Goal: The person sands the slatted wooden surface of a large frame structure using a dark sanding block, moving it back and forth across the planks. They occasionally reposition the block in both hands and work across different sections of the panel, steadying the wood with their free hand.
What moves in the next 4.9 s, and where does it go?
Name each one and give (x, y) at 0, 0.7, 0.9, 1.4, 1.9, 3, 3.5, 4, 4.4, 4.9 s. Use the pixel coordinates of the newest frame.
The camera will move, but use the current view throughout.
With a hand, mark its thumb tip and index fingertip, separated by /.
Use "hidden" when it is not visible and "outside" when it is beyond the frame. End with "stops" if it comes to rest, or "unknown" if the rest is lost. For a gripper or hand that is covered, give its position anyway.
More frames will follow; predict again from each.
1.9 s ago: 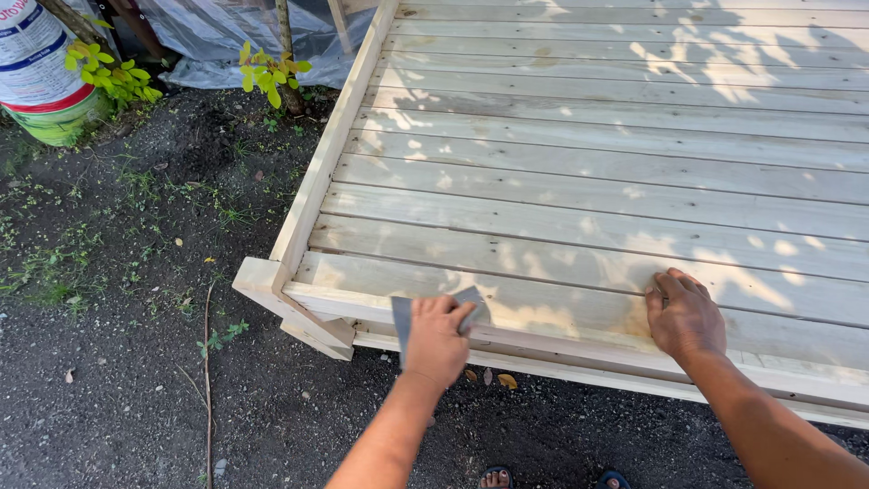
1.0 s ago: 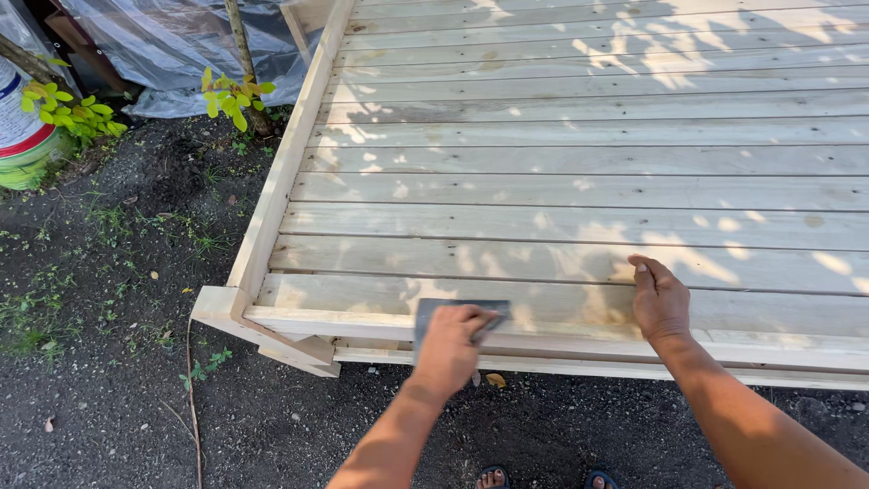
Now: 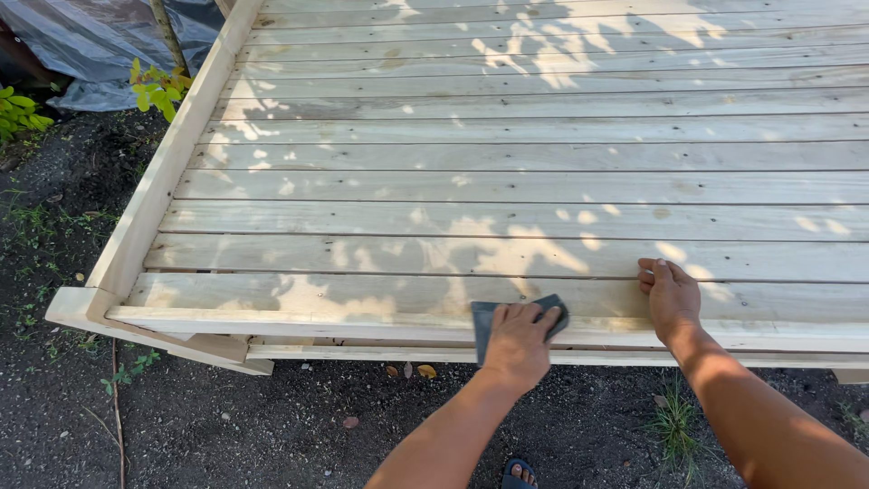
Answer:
dark gray folded sandpaper: (516, 323) (623, 326) (524, 319) (608, 323) (613, 300) (462, 246) (527, 248) (503, 250) (562, 250) (537, 248)
left hand: (541, 335)/(548, 309) (657, 340)/(661, 318) (556, 337)/(564, 311) (613, 346)/(655, 319) (647, 313)/(641, 297) (467, 259)/(474, 239) (537, 270)/(549, 266) (528, 275)/(541, 274) (591, 273)/(598, 272) (557, 273)/(569, 275)
right hand: (660, 251)/(638, 255) (724, 275)/(726, 258) (723, 283)/(729, 254) (720, 280)/(730, 254) (720, 282)/(729, 257) (707, 276)/(723, 254) (700, 275)/(718, 252) (692, 274)/(709, 249) stops

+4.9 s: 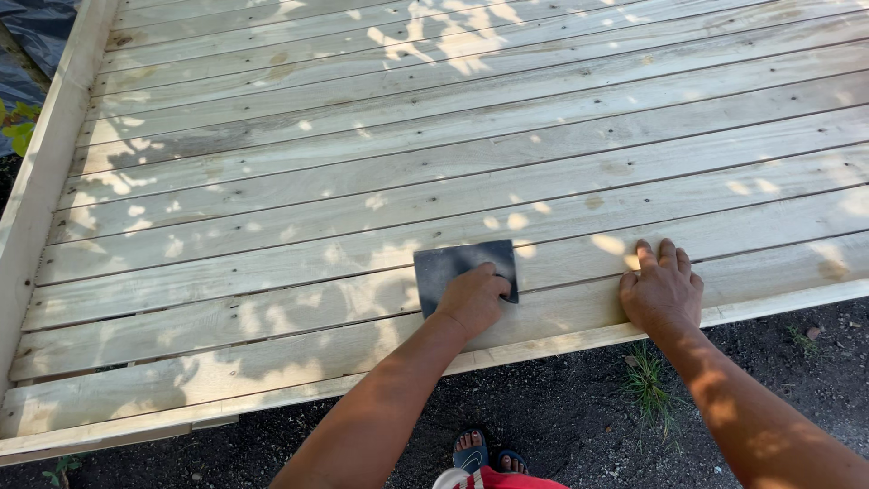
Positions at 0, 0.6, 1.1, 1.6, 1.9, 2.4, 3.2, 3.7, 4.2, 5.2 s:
dark gray folded sandpaper: (464, 276) (453, 283) (470, 272) (438, 266) (439, 268) (439, 268) (515, 245) (523, 253) (505, 263) (555, 268)
left hand: (490, 300)/(503, 299) (483, 307)/(487, 307) (498, 295)/(511, 291) (474, 280)/(472, 265) (474, 280)/(472, 268) (476, 277)/(473, 264) (507, 265)/(511, 256) (504, 291)/(500, 269) (486, 292)/(482, 275) (507, 298)/(504, 285)
right hand: (629, 272)/(643, 241) (632, 275)/(646, 245) (619, 276)/(626, 249) (545, 295)/(535, 288) (547, 297)/(541, 295) (553, 297)/(553, 288) (547, 278)/(553, 210) (540, 271)/(535, 265) (527, 286)/(527, 280) (572, 288)/(575, 276)

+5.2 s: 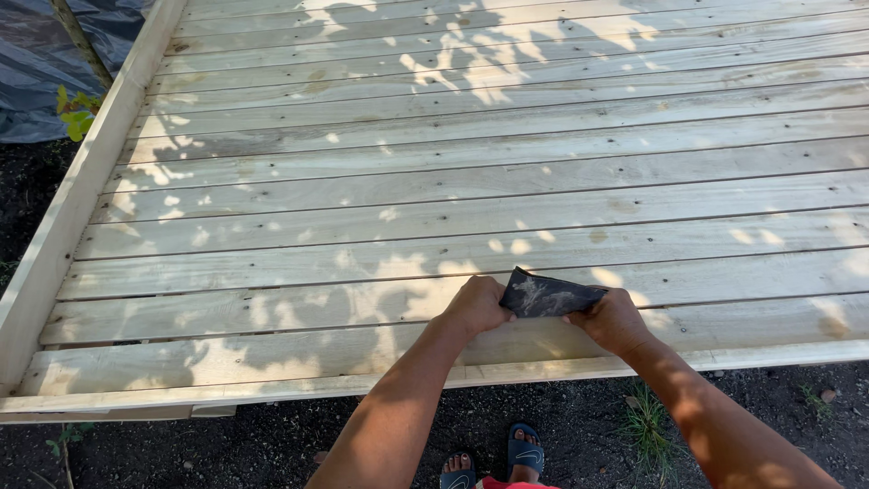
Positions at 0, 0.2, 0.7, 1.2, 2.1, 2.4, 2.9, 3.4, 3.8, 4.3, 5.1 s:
dark gray folded sandpaper: (547, 295) (514, 294) (506, 293) (522, 291) (521, 291) (554, 291) (542, 294) (526, 261) (560, 314) (511, 273) (513, 247)
left hand: (499, 319)/(497, 305) (491, 320)/(490, 306) (486, 321)/(484, 311) (503, 319)/(496, 311) (502, 319)/(497, 309) (512, 319)/(509, 309) (509, 324)/(505, 311) (487, 292)/(482, 280) (555, 352)/(579, 310) (521, 309)/(523, 271) (535, 274)/(540, 240)
right hand: (562, 315)/(566, 304) (534, 318)/(542, 308) (533, 322)/(539, 314) (545, 321)/(553, 314) (548, 322)/(556, 314) (572, 319)/(580, 307) (565, 323)/(574, 316) (543, 289)/(543, 274) (617, 300)/(625, 271) (624, 292)/(629, 273) (640, 287)/(654, 260)

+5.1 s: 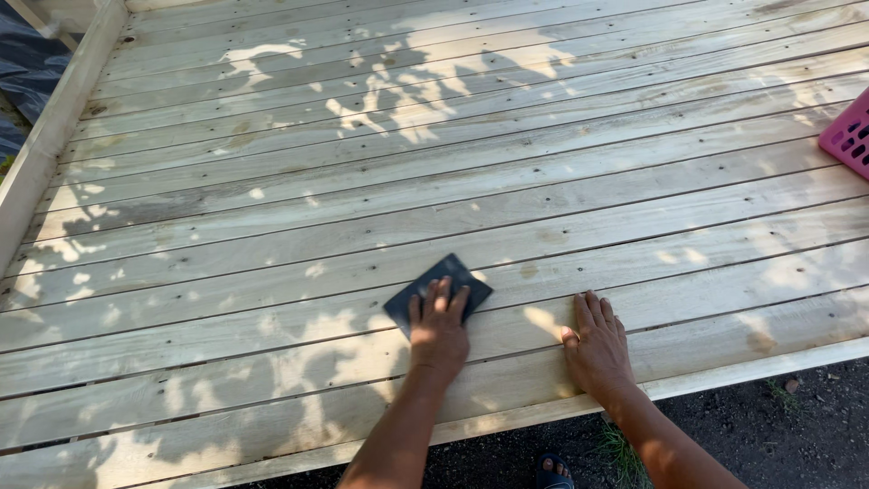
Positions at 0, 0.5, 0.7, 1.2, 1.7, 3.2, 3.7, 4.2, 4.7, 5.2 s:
dark gray folded sandpaper: (437, 297) (580, 276) (416, 283) (501, 243) (545, 203) (608, 163) (558, 168) (564, 144) (532, 141) (549, 123)
left hand: (462, 323)/(463, 286) (584, 286)/(583, 250) (455, 279)/(437, 256) (527, 249)/(513, 229) (564, 211)/(559, 193) (641, 157)/(621, 138) (588, 155)/(564, 142) (590, 149)/(578, 132) (557, 142)/(545, 125) (563, 134)/(570, 129)
right hand: (568, 325)/(579, 294) (645, 249)/(640, 220) (678, 230)/(682, 200) (673, 222)/(681, 191) (665, 222)/(675, 190) (751, 176)/(749, 151) (744, 167)/(736, 143) (722, 162)/(718, 139) stops

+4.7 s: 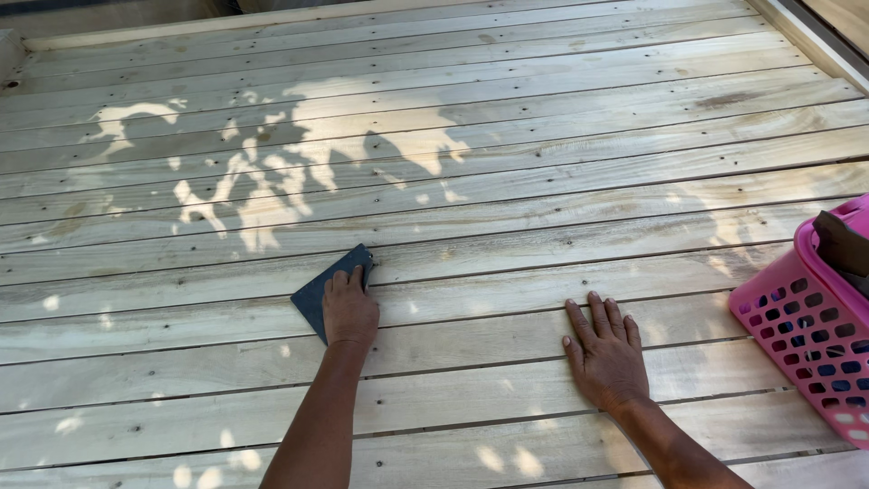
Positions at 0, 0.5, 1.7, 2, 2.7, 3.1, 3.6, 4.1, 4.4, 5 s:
dark gray folded sandpaper: (334, 291) (367, 264) (375, 268) (354, 272) (422, 259) (382, 265) (335, 277) (485, 268) (424, 265) (457, 280)
left hand: (368, 292)/(359, 267) (383, 278)/(395, 270) (400, 275)/(405, 267) (407, 281)/(415, 271) (441, 276)/(450, 271) (411, 277)/(421, 276) (374, 291)/(371, 262) (527, 276)/(520, 244) (470, 271)/(469, 244) (486, 273)/(480, 262)
right hand: (567, 337)/(570, 301) (567, 337)/(569, 300) (565, 334)/(569, 298) (565, 333)/(568, 298) (565, 335)/(572, 297) (565, 334)/(572, 297) (566, 337)/(573, 300) (632, 306)/(652, 278) stops

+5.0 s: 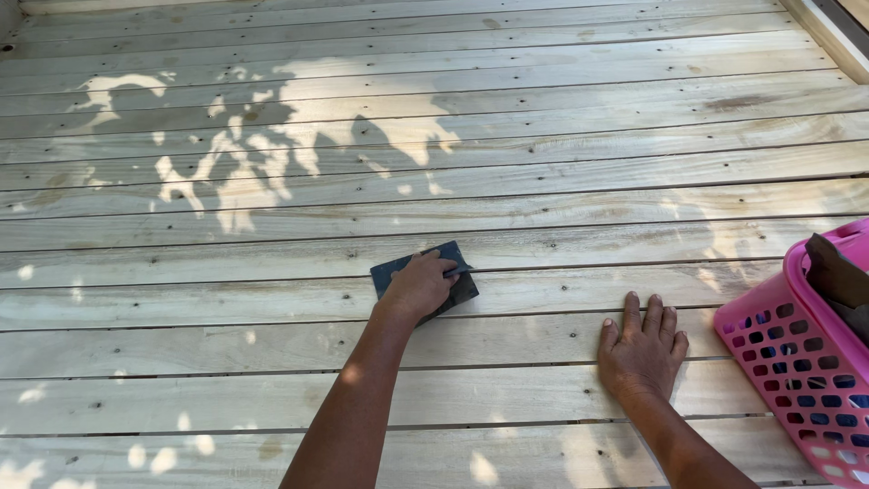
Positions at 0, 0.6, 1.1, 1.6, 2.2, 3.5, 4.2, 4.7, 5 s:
dark gray folded sandpaper: (422, 280) (418, 273) (399, 271) (540, 278) (531, 312) (387, 333) (462, 351) (492, 373) (496, 324)
left hand: (452, 274)/(449, 263) (434, 297)/(450, 264) (442, 275)/(432, 248) (569, 286)/(572, 260) (559, 323)/(562, 296) (416, 322)/(407, 273) (491, 360)/(480, 316) (518, 371)/(514, 325) (527, 340)/(520, 301)
right hand: (610, 322)/(636, 293) (608, 321)/(634, 292) (608, 322)/(634, 293) (610, 320)/(638, 291) (621, 323)/(644, 294) (633, 326)/(643, 290) (621, 325)/(632, 290) stops

